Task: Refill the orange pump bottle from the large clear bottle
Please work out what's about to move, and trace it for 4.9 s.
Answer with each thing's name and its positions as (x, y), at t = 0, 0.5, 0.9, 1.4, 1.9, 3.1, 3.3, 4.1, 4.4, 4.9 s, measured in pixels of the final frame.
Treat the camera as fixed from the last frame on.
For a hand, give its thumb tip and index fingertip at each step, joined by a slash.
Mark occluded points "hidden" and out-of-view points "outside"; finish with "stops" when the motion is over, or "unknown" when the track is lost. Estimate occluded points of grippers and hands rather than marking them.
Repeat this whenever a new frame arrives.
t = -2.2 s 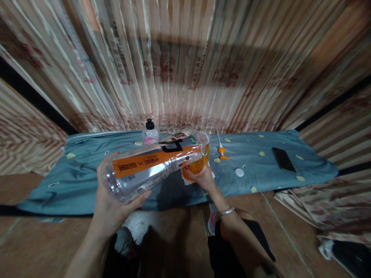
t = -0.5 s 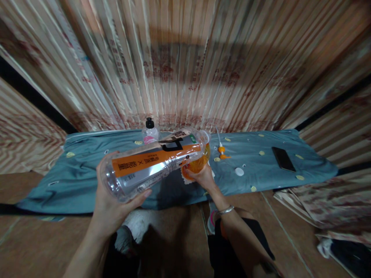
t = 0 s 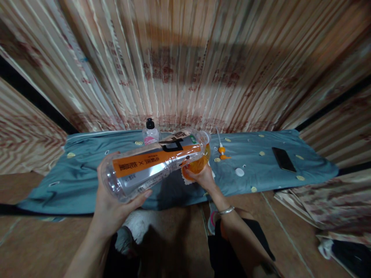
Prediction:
left hand: (150, 188)/(117, 151) (150, 188)/(117, 152) (150, 188)/(118, 152) (150, 188)/(117, 152) (150, 187)/(117, 153) (148, 185)/(122, 159) unknown

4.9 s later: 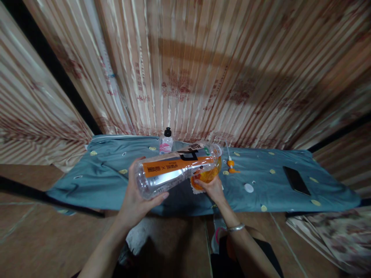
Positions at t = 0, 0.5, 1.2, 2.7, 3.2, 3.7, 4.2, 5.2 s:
left hand: (167, 189)/(145, 159) (167, 189)/(145, 161) (169, 190)/(147, 162) (174, 193)/(149, 166) (175, 194)/(151, 164) (174, 193)/(149, 167) (172, 194)/(148, 168) (172, 192)/(149, 165)

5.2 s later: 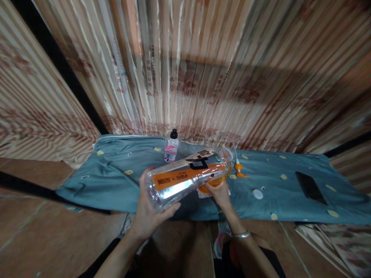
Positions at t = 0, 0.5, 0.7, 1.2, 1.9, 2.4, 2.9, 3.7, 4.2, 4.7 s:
right hand: (202, 180)/(210, 176) (202, 179)/(210, 174) (202, 180)/(210, 172) (201, 179)/(210, 173) (201, 179)/(210, 174) (202, 179)/(210, 173) (202, 179)/(210, 172) (203, 181)/(213, 170) (215, 177)/(224, 161) (213, 173)/(216, 163)

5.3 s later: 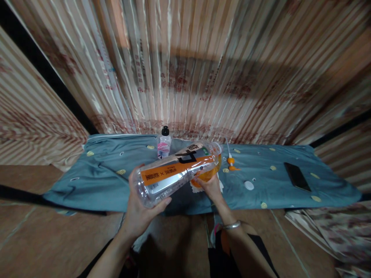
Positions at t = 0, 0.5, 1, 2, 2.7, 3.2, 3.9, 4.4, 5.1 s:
left hand: (169, 194)/(143, 167) (169, 192)/(144, 166) (168, 191)/(144, 167) (167, 190)/(142, 164) (168, 190)/(138, 161) (167, 192)/(141, 164) (168, 194)/(141, 162) stops

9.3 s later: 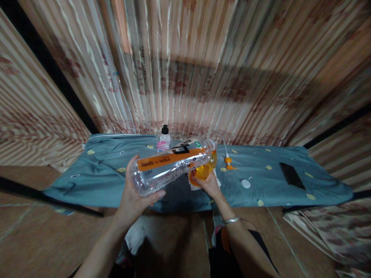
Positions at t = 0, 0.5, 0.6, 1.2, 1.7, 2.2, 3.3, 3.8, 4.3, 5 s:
left hand: (167, 189)/(140, 156) (166, 188)/(138, 154) (166, 185)/(135, 153) (164, 184)/(140, 156) (162, 183)/(140, 159) (161, 184)/(137, 157) stops

